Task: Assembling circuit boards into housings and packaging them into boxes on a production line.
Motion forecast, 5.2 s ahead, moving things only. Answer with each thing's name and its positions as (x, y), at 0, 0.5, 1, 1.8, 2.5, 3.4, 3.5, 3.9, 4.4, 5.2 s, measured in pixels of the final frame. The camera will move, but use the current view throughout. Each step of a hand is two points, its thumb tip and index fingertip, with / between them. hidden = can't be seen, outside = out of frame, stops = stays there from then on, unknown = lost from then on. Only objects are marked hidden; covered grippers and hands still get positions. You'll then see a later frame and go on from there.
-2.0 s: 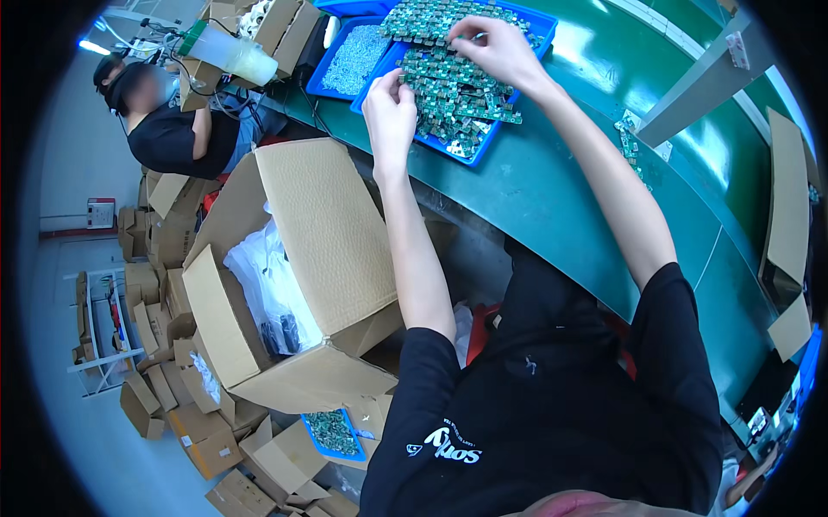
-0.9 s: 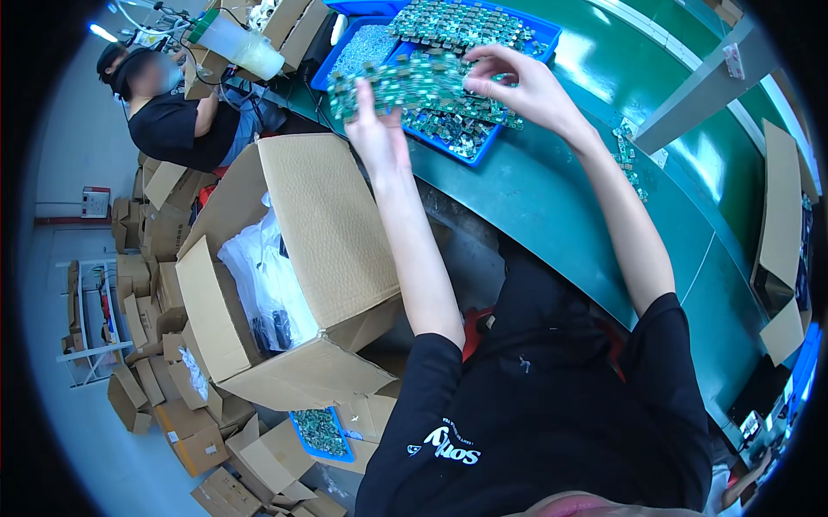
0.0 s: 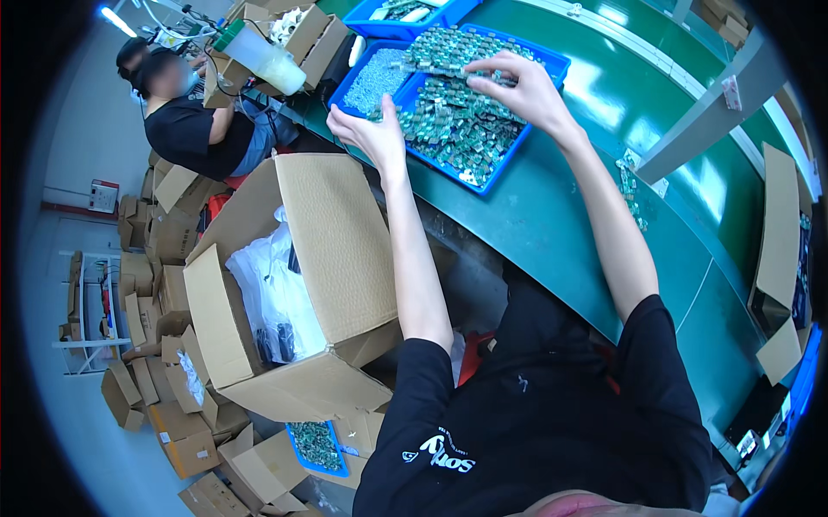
narrow circuit board strip: (446, 72) (460, 87) (471, 103) (450, 109) (443, 114) (433, 104) (430, 113) (434, 121) (434, 133) (453, 116)
left hand: (372, 99)/(325, 105) (451, 109)/(438, 98) (467, 120)/(463, 109) (459, 117)/(465, 114) (447, 114)/(445, 106) (439, 118)/(448, 131) (437, 119)/(446, 131) (443, 125)/(450, 117) (451, 130)/(457, 120) (450, 129)/(442, 109)
right hand: (475, 82)/(472, 70) (486, 80)/(477, 69) (487, 75)/(481, 96) (457, 110)/(454, 100) (451, 119)/(442, 112) (435, 120)/(434, 105) (444, 121)/(434, 112) (451, 116)/(436, 99) (441, 130)/(433, 112) (463, 105)/(457, 96)

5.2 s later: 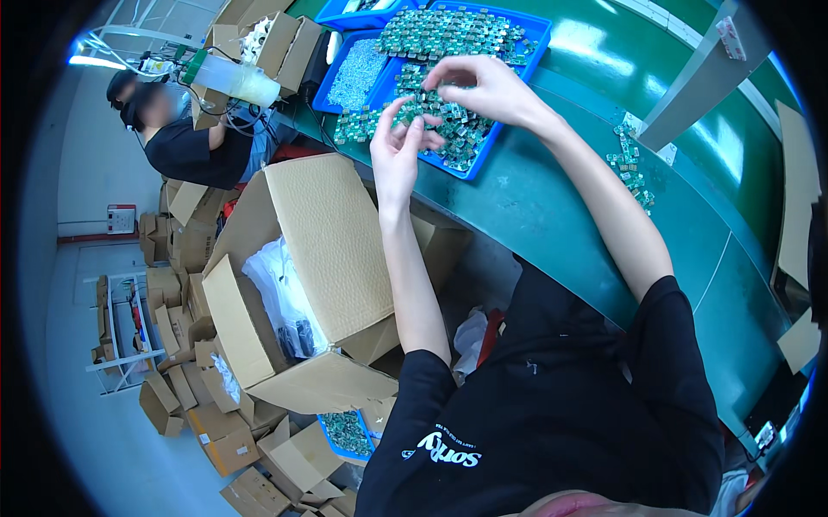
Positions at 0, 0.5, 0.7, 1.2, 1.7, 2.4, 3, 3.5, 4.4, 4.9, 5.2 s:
green circuit board panel: (362, 125) (362, 125) (382, 122) (368, 95) (394, 89) (396, 85) (389, 97) stops
green circuit board panel: hidden hidden hidden (441, 92) (452, 89) (446, 72) (464, 173) (407, 214) (512, 297) (507, 289) (503, 300)
left hand: (423, 118)/(414, 97) (392, 132)/(347, 114) (393, 128)/(348, 110) (371, 86)/(334, 84) (386, 78)/(347, 79) (389, 87)/(353, 89) (472, 150)/(482, 137) (408, 211)/(413, 197) (501, 292)/(523, 285) (501, 287)/(510, 273) (494, 294)/(490, 281)
right hand: (431, 91)/(426, 82) (455, 82)/(453, 60) (461, 105)/(455, 75) (461, 108)/(453, 87) (472, 80)/(473, 64) (481, 40)/(477, 32) (436, 68)/(428, 69) (453, 158)/(451, 127) (609, 192)/(612, 174) (517, 280)/(515, 266) (510, 298)/(509, 279)

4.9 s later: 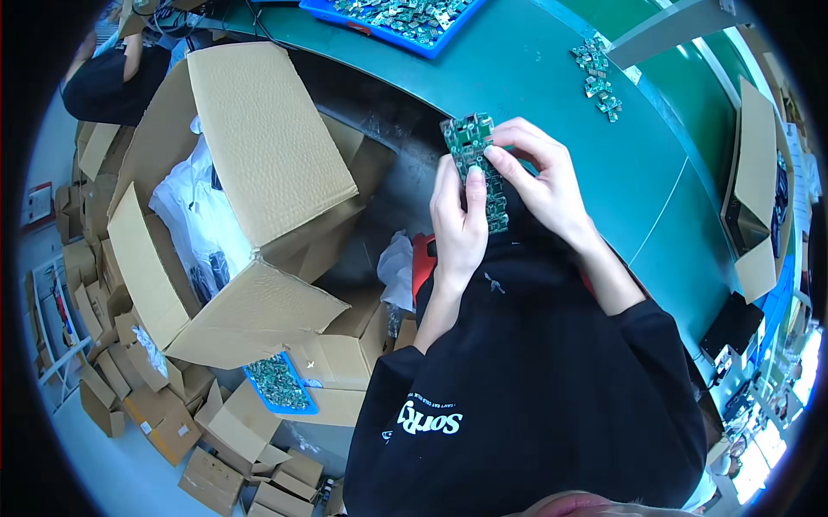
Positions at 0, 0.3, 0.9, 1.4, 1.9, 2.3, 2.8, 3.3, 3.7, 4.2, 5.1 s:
green circuit board panel: (476, 169) (474, 179) (479, 173) (481, 168) (479, 128) (468, 97) (457, 96) (438, 84) (439, 44) (409, 3) outside
left hand: (471, 166)/(477, 154) (461, 174)/(454, 161) (476, 182)/(465, 172) (480, 178)/(468, 172) (472, 135)/(459, 128) (468, 118)/(464, 110) (458, 107)/(455, 104) (447, 103)/(440, 94) (461, 125)/(452, 118) (452, 51)/(449, 60) outside
right hand: (490, 157)/(486, 144) (486, 173)/(484, 153) (493, 179)/(494, 149) (498, 176)/(506, 160) (496, 140)/(506, 113) (500, 113)/(510, 70) (475, 132)/(485, 97) (478, 140)/(485, 111) (479, 125)/(491, 97) (484, 56)/(505, 45) outside

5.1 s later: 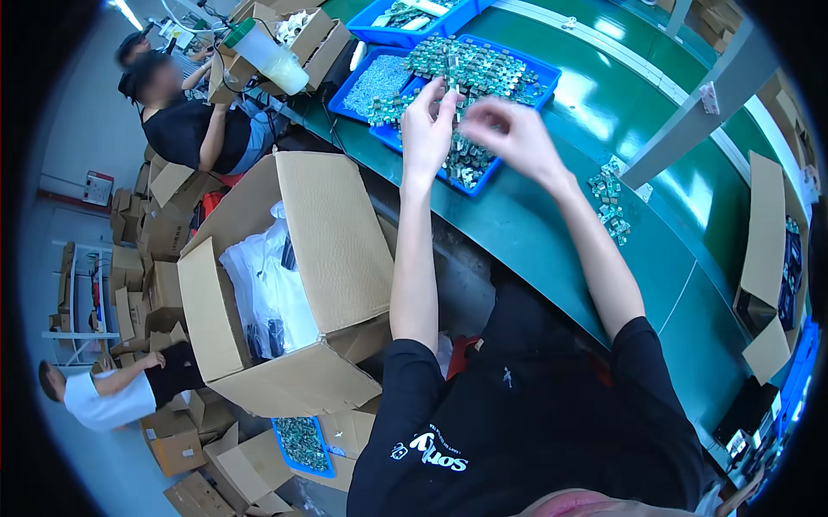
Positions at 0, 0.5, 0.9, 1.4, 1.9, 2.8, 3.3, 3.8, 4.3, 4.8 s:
green circuit board panel: (450, 84) (470, 97) (465, 97) (455, 109) (465, 114) (467, 123) (456, 123) (465, 114) hidden hidden
narrow circuit board strip: hidden hidden hidden hidden (453, 93) (453, 93) (453, 93) (453, 93) (446, 104) (487, 107)
left hand: (460, 92)/(446, 78) (479, 110)/(476, 106) (471, 109)/(467, 103) (458, 116)/(458, 109) (462, 117)/(467, 113) (463, 129)/(468, 126) (462, 123)/(467, 122) (472, 121)/(475, 117) (444, 122)/(428, 107) (462, 122)/(476, 117)
right hand: (469, 120)/(474, 109) (472, 84)/(474, 82) (469, 84)/(468, 80) (466, 93)/(461, 96) (471, 86)/(462, 101) (473, 93)/(464, 103) (454, 110)/(451, 108) (479, 100)/(479, 95) (486, 101)/(487, 87) (496, 67)/(487, 60)

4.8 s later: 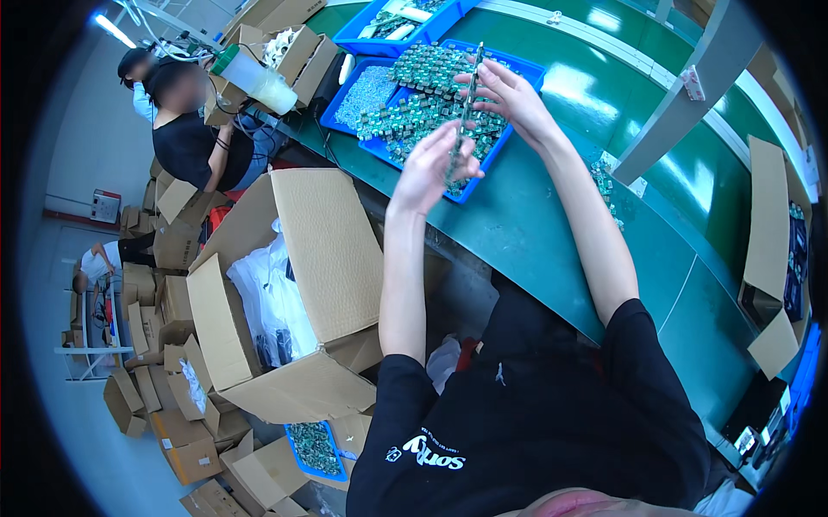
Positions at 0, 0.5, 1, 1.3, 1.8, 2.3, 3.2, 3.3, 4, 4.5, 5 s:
narrow circuit board strip: (467, 114) (459, 106) (434, 118) (445, 119) (436, 118) (453, 123) hidden hidden hidden hidden hidden
left hand: (445, 130)/(460, 124) (459, 119)/(461, 116) (439, 126)/(441, 121) (447, 129)/(451, 133) (448, 123)/(451, 128) (442, 121)/(450, 129) (443, 139)/(445, 127) (441, 136)/(444, 129) (439, 133)/(447, 147) (452, 144)/(457, 146) (416, 411)/(412, 408)
right hand: (476, 72)/(469, 65) (458, 93)/(459, 84) (445, 100)/(442, 99) (447, 99)/(441, 103) (438, 118)/(435, 110) (461, 94)/(459, 100) (434, 117)/(432, 112) (432, 118)/(431, 114) (455, 95)/(454, 93) (465, 93)/(465, 91) (350, 229)/(343, 202)

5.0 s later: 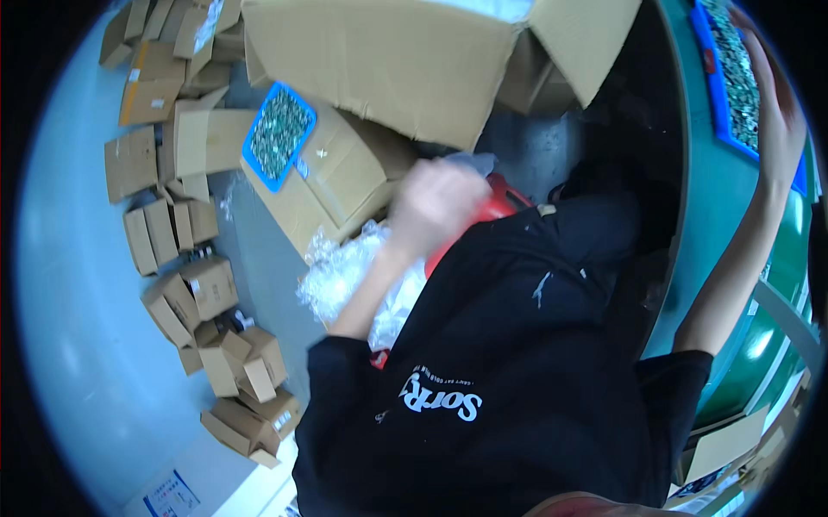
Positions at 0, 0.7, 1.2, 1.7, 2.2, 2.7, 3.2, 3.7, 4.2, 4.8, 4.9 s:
black housings in clear plastic bags: hidden (363, 26) (363, 26) (382, 20) outside hidden (756, 165) (745, 177) (742, 177) (759, 201) (762, 203)
bunch of small loose circuit boards: (747, 277) (747, 277) (747, 277) (747, 277) (747, 277) (747, 277) (747, 277) (745, 272) (718, 348) stops
left hand: (477, 200)/(479, 194) outside outside (389, 1)/(370, 3) outside unknown
right hand: (714, 36)/(717, 18) (492, 65)/(476, 45) (489, 68)/(470, 41) (485, 63)/(472, 42) (484, 64)/(470, 41) (745, 43)/(712, 10) (777, 193)/(777, 186) (736, 255)/(752, 258) (735, 280)/(754, 286) (775, 223)/(774, 223) (777, 226)/(778, 226)

